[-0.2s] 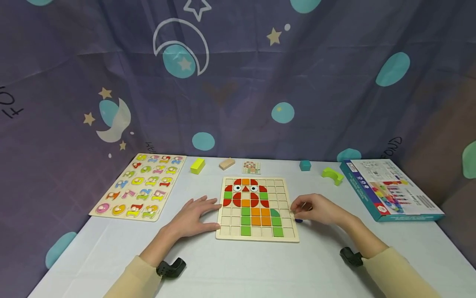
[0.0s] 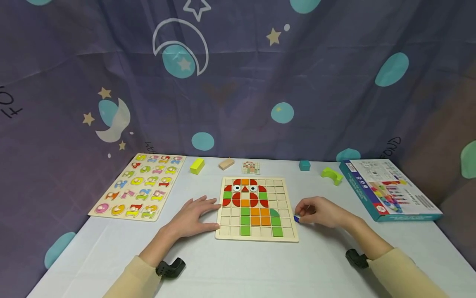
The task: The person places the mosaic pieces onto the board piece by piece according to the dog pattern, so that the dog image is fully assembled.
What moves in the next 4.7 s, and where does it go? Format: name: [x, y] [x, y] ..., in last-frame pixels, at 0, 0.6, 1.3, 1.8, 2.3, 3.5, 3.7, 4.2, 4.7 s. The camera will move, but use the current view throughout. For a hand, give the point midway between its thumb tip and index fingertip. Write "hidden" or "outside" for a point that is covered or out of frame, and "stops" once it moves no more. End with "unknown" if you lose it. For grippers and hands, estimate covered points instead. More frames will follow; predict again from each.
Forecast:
small dark blue mosaic piece: [297, 219] [297, 218] [291, 211] [283, 213] [282, 214] [282, 214] [283, 215] [283, 214] hidden
right hand: [304, 219] [304, 221] [298, 214] [289, 216] stops

